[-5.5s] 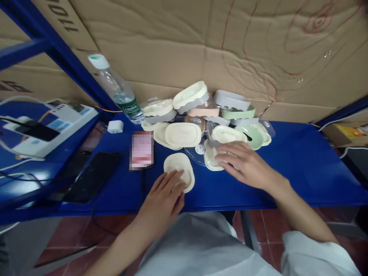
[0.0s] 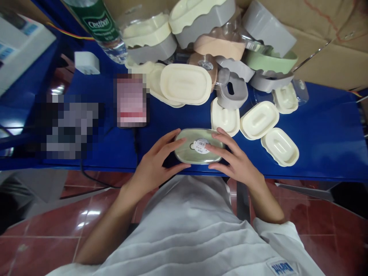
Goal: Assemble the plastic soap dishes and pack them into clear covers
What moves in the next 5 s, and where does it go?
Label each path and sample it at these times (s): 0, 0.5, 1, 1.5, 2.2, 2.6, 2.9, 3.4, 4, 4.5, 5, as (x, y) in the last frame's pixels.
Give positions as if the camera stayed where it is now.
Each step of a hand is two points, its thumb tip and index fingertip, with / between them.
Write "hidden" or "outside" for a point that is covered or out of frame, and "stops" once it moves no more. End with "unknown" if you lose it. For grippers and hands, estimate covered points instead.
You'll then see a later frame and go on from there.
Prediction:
cream oval soap dish base: (198, 147) (198, 147) (199, 153) (199, 155) (199, 154) (199, 152) (201, 154) (316, 134) hidden hidden hidden
green slotted soap dish insert: (199, 146) (199, 147) (199, 153) (198, 155) (198, 154) (200, 152) (201, 154) (319, 132) stops
clear cover with sticker: (200, 146) (200, 147) (200, 153) (200, 156) (200, 155) (201, 152) (203, 154) (328, 131) (325, 128) stops
cream oval soap dish base: (225, 117) (225, 117) (225, 117) (225, 117) (225, 117) (225, 117) (225, 117) (225, 117) (225, 117) (212, 129) (201, 144)
gray slotted soap dish insert: (232, 90) (232, 90) (232, 90) (232, 90) (232, 90) (232, 90) (232, 90) (232, 90) (232, 90) (232, 90) (218, 118)
left hand: (188, 164)/(185, 140) (188, 163)/(188, 140) (187, 170)/(189, 146) (187, 172)/(189, 149) (187, 171)/(189, 151) (188, 169)/(188, 148) (191, 176)/(187, 141) (185, 160)/(188, 153) (185, 158)/(188, 153) (183, 159)/(191, 147) (183, 160)/(193, 152)
right hand: (209, 166)/(202, 148) (211, 165)/(206, 141) (207, 173)/(207, 147) (209, 173)/(207, 153) (210, 170)/(206, 152) (208, 170)/(207, 147) (209, 173)/(209, 150) (306, 141)/(346, 133) (292, 146)/(301, 133) (212, 157)/(210, 146) (216, 145)/(215, 127)

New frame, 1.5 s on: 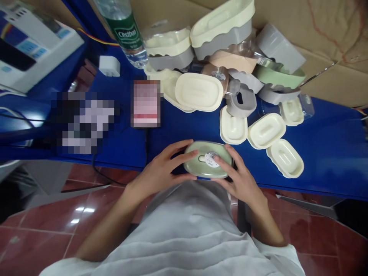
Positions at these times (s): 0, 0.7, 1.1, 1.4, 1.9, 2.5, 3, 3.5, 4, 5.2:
cream oval soap dish base: (206, 159) (206, 158) (207, 156) (209, 158) (321, 147) hidden hidden hidden hidden hidden
green slotted soap dish insert: (208, 159) (208, 158) (209, 156) (211, 158) (325, 145) stops
clear cover with sticker: (209, 160) (209, 159) (210, 157) (212, 159) (334, 145) stops
cream oval soap dish base: (233, 126) (233, 126) (233, 126) (233, 126) (233, 126) (233, 126) (221, 135) (209, 149) (205, 155) (207, 155)
gray slotted soap dish insert: (241, 100) (241, 100) (241, 100) (241, 100) (241, 100) (241, 100) (241, 100) (227, 125) (217, 135) (207, 154)
left hand: (193, 175)/(198, 152) (193, 174)/(198, 154) (195, 172)/(197, 151) (197, 179)/(197, 145) (192, 163)/(195, 156) (192, 161)/(195, 156) (190, 162)/(200, 151) (190, 163)/(200, 156) (192, 164)/(198, 146) (192, 166)/(193, 159)
right hand: (214, 177)/(216, 158) (215, 175)/(215, 157) (213, 175)/(215, 152) (214, 178)/(218, 155) (311, 154)/(351, 148) (298, 157)/(308, 145) (218, 162)/(217, 152) (223, 150)/(223, 133) (213, 161)/(225, 148) (230, 167)/(228, 152)

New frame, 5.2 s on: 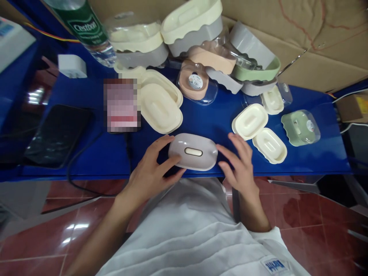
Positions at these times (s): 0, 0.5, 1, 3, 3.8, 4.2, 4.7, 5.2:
cream oval soap dish base: (193, 153) (191, 153) (191, 154) (340, 133) hidden hidden hidden hidden
gray slotted soap dish insert: (193, 152) (191, 153) (191, 154) (341, 130) (329, 130) stops
clear cover with sticker: (197, 84) (197, 84) (197, 88) (350, 130) (334, 129) stops
cream oval soap dish base: (270, 146) (270, 146) (270, 146) (270, 146) (258, 151) (195, 143) (193, 144) (192, 149)
peach slotted soap dish insert: (193, 81) (193, 81) (193, 81) (193, 81) (193, 81) (193, 81) (198, 92) (208, 109)
left hand: (181, 166)/(180, 159) (180, 168)/(180, 165) (182, 168)/(179, 165) (181, 164)/(184, 146) (180, 162)/(185, 150) (182, 170)/(191, 158) (181, 166)/(187, 156) (176, 165)/(186, 160)
right hand: (218, 161)/(214, 147) (203, 123)/(200, 100) (196, 113)/(203, 91) (317, 134)/(331, 120) (244, 165)/(243, 161) (208, 143)/(193, 136) (201, 112)/(198, 104) (208, 124)/(208, 118)

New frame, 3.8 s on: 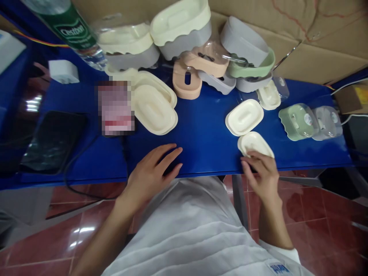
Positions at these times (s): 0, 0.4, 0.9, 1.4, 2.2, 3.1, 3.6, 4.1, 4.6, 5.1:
cream oval soap dish base: (255, 147) (189, 143) (188, 143) (187, 149) (187, 148) (191, 149) (190, 150) (187, 151) (183, 152) (185, 153)
peach slotted soap dish insert: (187, 80) (187, 80) (192, 90) (202, 107) (190, 148) (192, 149) (191, 150) (188, 151) stops
clear cover with sticker: (248, 95) (248, 95) (248, 95) (248, 95) (248, 95) (259, 105) (259, 107) (253, 107) (187, 146) (188, 149)
left hand: (178, 162)/(182, 150) (180, 169)/(188, 157) (178, 166)/(184, 156) (173, 165)/(182, 160) (176, 163)/(182, 155) (176, 164)/(184, 155) (177, 164)/(184, 155) (178, 165)/(182, 155) (177, 166)/(176, 146) (176, 166)/(178, 153)
right hand: (243, 162)/(241, 158) (204, 142)/(188, 135) (197, 110)/(194, 102) (204, 122)/(203, 116) (199, 166)/(187, 160) (243, 113)/(250, 107) (250, 112)/(254, 99) (265, 118)/(263, 107) (203, 170)/(196, 157) (208, 170)/(197, 162)

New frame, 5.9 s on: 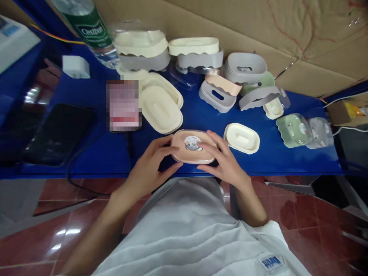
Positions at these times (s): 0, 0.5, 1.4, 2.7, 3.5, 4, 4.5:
peach slotted soap dish insert: (194, 147) (196, 148) (282, 145) (285, 143) stops
clear cover with sticker: (194, 145) (195, 146) (286, 144) (290, 142) stops
cream oval soap dish base: (241, 138) (241, 138) (241, 138) (196, 152) stops
gray slotted soap dish insert: (260, 97) (260, 97) (260, 97) (222, 144) (196, 149) stops
clear cover with sticker: hidden hidden hidden (208, 69) (208, 69) (206, 67) (221, 63)
left hand: (178, 162)/(180, 149) (179, 163)/(180, 149) (178, 159)/(182, 148) (181, 162)/(184, 152) (180, 163)/(184, 158) stops
right hand: (199, 166)/(196, 143) (199, 166)/(197, 145) (271, 156)/(296, 147) (219, 158)/(216, 146) (199, 168)/(188, 160) (213, 74)/(208, 63) (229, 52)/(225, 55)

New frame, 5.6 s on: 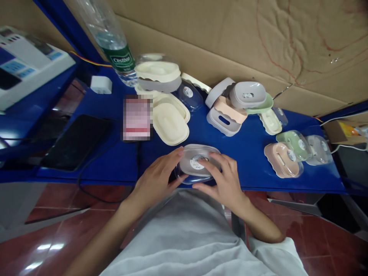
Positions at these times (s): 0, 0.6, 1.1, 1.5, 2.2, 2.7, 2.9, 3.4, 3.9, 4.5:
gray slotted soap dish insert: (199, 160) (216, 155) (220, 155) (198, 165) (207, 163) (320, 177) (311, 168) (323, 168) stops
clear cover with sticker: (197, 165) (217, 154) (222, 154) (198, 165) (208, 161) (326, 177) (317, 168) (327, 167) stops
cream oval soap dish base: (171, 123) (171, 123) (171, 123) (171, 123) (171, 123) (171, 123) (171, 123) (175, 131) (182, 150) (191, 154)
gray slotted soap dish insert: (224, 121) (224, 121) (224, 121) (224, 121) (224, 121) (224, 121) (224, 121) (224, 121) (222, 121) (212, 137)
left hand: (186, 174)/(184, 152) (184, 172)/(189, 159) (183, 171)/(190, 160) (187, 179)/(192, 160) (186, 178)/(189, 154) (183, 170)/(189, 158) (183, 170)/(188, 160) (180, 165)/(187, 153) (172, 168)/(186, 162) (182, 167)/(182, 151)
right hand: (193, 184)/(200, 161) (211, 172)/(216, 150) (217, 174)/(220, 150) (196, 186)/(195, 161) (207, 180)/(208, 161) (305, 175)/(333, 179) (294, 168)/(321, 167) (286, 164)/(298, 152) (226, 128)/(225, 118) (210, 148)/(207, 137)

